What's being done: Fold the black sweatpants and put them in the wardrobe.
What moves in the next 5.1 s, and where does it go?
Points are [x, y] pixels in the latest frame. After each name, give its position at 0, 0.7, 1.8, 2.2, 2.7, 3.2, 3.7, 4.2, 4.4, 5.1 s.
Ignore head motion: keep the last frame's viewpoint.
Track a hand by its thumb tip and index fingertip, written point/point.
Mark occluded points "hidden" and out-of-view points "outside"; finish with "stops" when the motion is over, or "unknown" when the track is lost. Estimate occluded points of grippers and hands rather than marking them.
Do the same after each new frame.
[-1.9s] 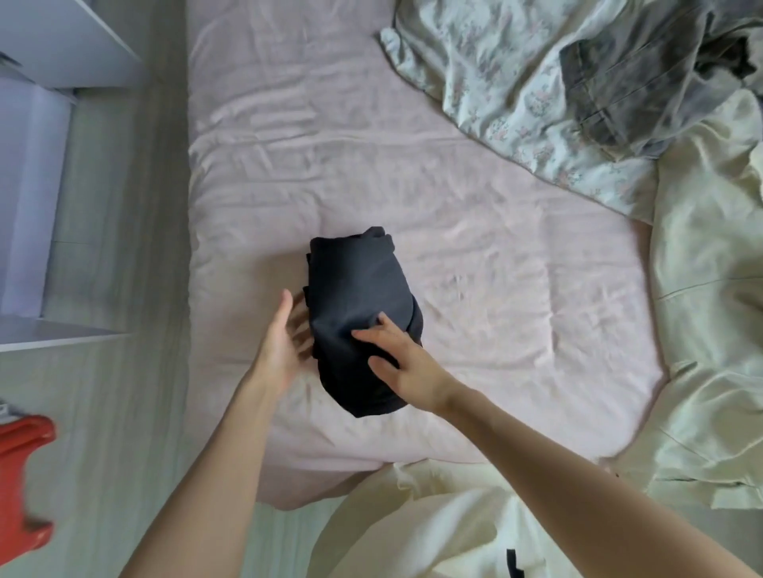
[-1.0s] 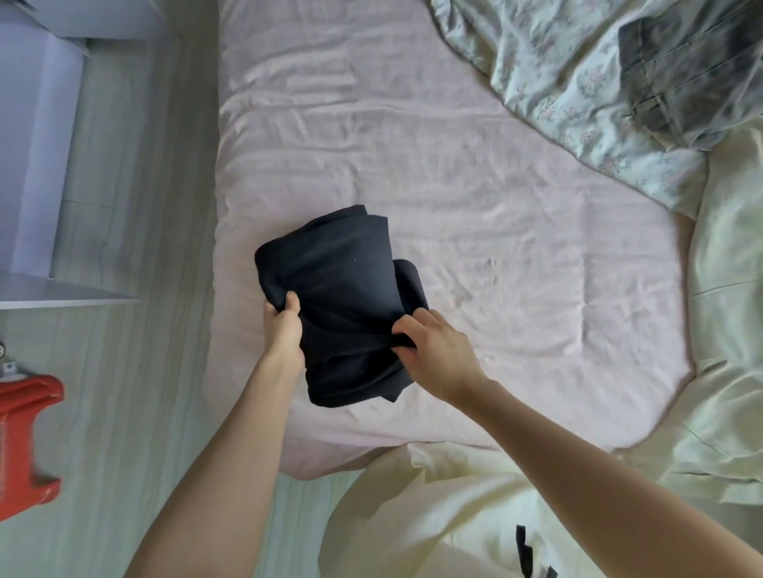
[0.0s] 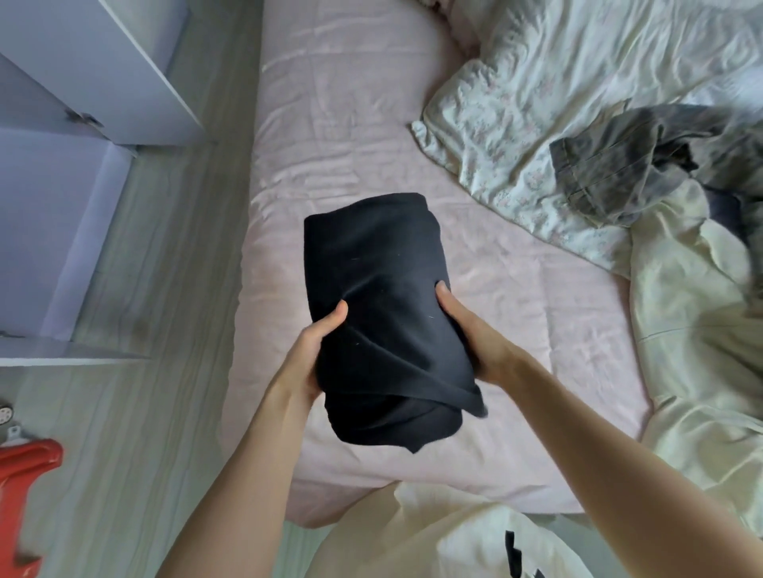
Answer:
black sweatpants: [384, 316] [386, 362] outside outside outside hidden hidden hidden hidden hidden
left hand: [352, 304]/[368, 309] [380, 444]/[327, 346] outside outside unknown
right hand: [431, 281]/[402, 293] [427, 341]/[427, 320] outside outside unknown

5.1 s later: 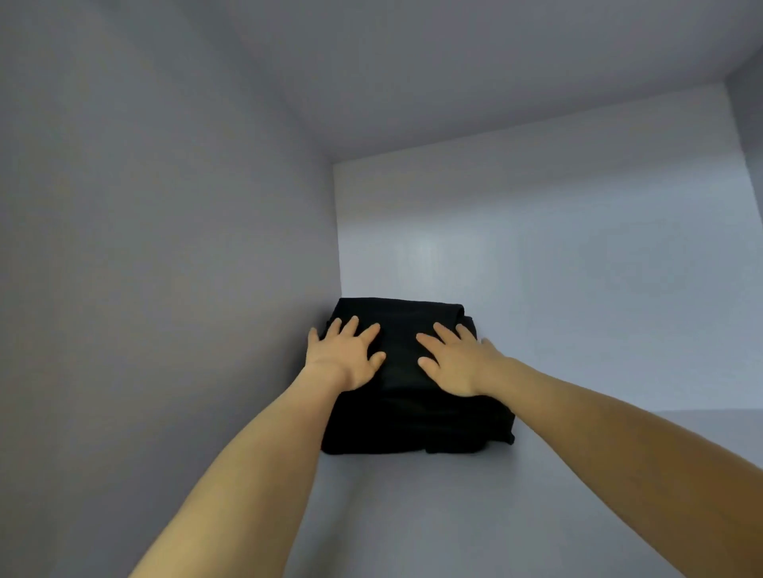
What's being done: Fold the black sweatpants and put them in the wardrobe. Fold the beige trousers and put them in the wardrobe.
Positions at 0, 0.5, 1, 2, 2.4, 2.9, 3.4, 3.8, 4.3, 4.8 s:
black sweatpants: [402, 355] [520, 455] hidden hidden hidden hidden hidden hidden hidden hidden
left hand: [383, 349]/[377, 320] outside unknown
right hand: [418, 357]/[418, 330] outside unknown

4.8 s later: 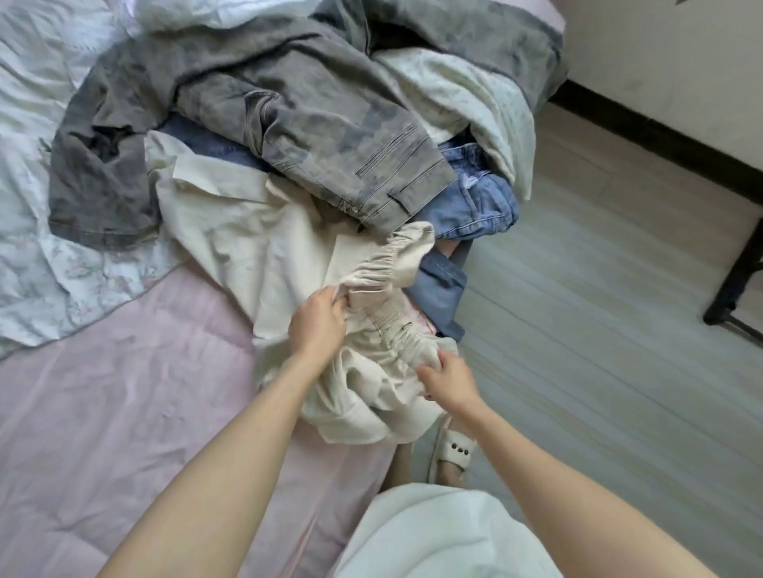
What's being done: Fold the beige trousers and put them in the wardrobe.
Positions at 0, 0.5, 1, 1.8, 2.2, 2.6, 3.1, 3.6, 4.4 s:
beige trousers: [328, 298] [428, 326] [723, 379] hidden hidden hidden hidden hidden hidden
left hand: [336, 295]/[333, 300] [377, 293]/[351, 201] [596, 227]/outside unknown
right hand: [422, 369]/[426, 374] [635, 340]/[575, 317] unknown

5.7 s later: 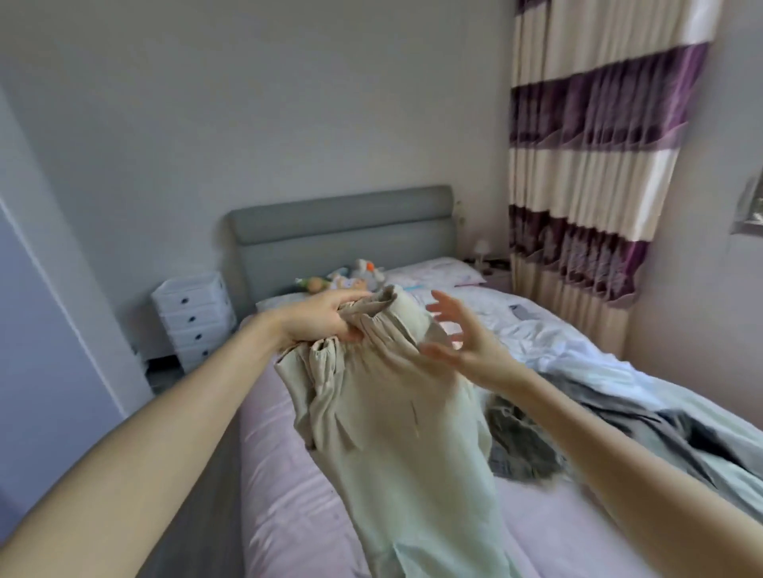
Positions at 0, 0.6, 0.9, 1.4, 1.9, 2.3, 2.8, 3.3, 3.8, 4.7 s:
beige trousers: [405, 447] [432, 428] [452, 520] outside [440, 548] [427, 523] [424, 522] [431, 533] [447, 521] [464, 566]
left hand: [358, 343]/[377, 302] [377, 318]/[385, 301] [386, 428]/[396, 405] [401, 540]/[373, 534] [395, 504]/[376, 498] [406, 496]/[390, 462] [389, 479]/[382, 472] [386, 500]/[374, 492] [393, 483]/[393, 473] [426, 516]/[406, 477]
right hand: [422, 345]/[426, 299] [422, 322]/[425, 296] [424, 409]/[422, 418] [461, 520]/[480, 527] [441, 488]/[442, 474] [423, 499]/[409, 474] [413, 475]/[409, 459] [417, 489]/[416, 475] [444, 469]/[433, 452] [487, 524]/[498, 502]

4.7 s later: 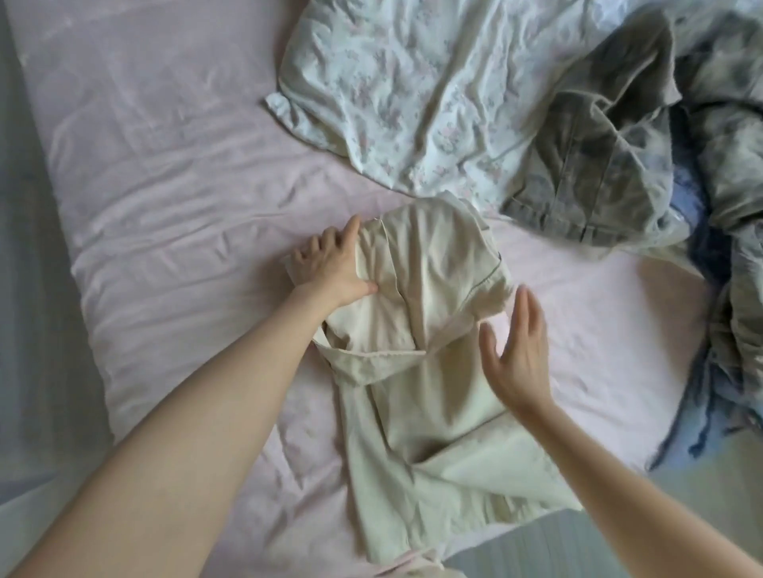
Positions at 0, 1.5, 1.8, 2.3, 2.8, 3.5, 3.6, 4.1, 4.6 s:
beige trousers: [423, 364] [425, 374] [431, 376] [428, 377] [433, 364] [435, 367] [431, 359] [485, 414] [498, 470]
left hand: [377, 283]/[353, 212] [394, 331]/[422, 284] [398, 324]/[420, 285] [366, 282]/[350, 196] [383, 268]/[356, 224] [419, 316]/[410, 285] [410, 324]/[391, 245] [497, 442]/[481, 382] [496, 444]/[455, 404]
right hand: [482, 328]/[513, 291] [572, 533]/[552, 525] [579, 517]/[592, 505] [441, 249]/[447, 202] [417, 254]/[414, 212] [485, 345]/[485, 327] [469, 333]/[480, 312] [549, 404]/[529, 393] [533, 473]/[553, 451]

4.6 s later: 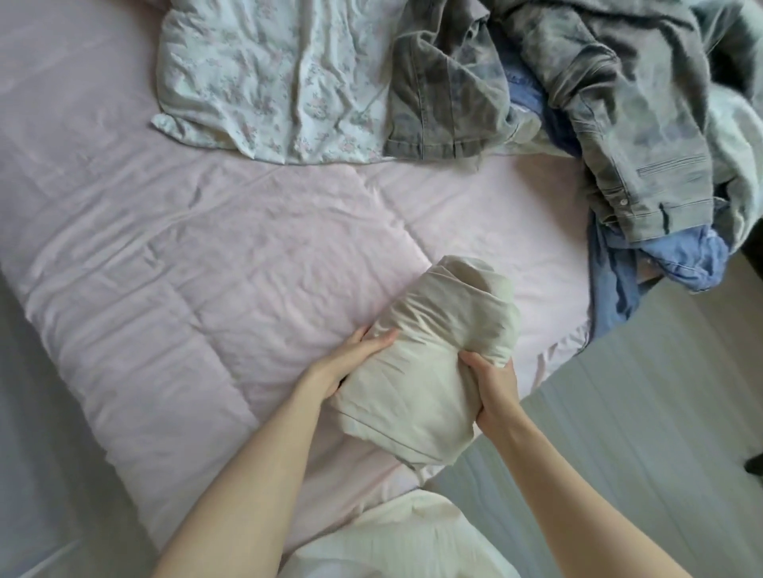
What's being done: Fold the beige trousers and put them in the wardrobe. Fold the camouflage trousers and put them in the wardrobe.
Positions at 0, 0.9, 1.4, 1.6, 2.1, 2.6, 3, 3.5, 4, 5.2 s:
beige trousers: [427, 361] outside hidden hidden hidden hidden hidden hidden hidden hidden

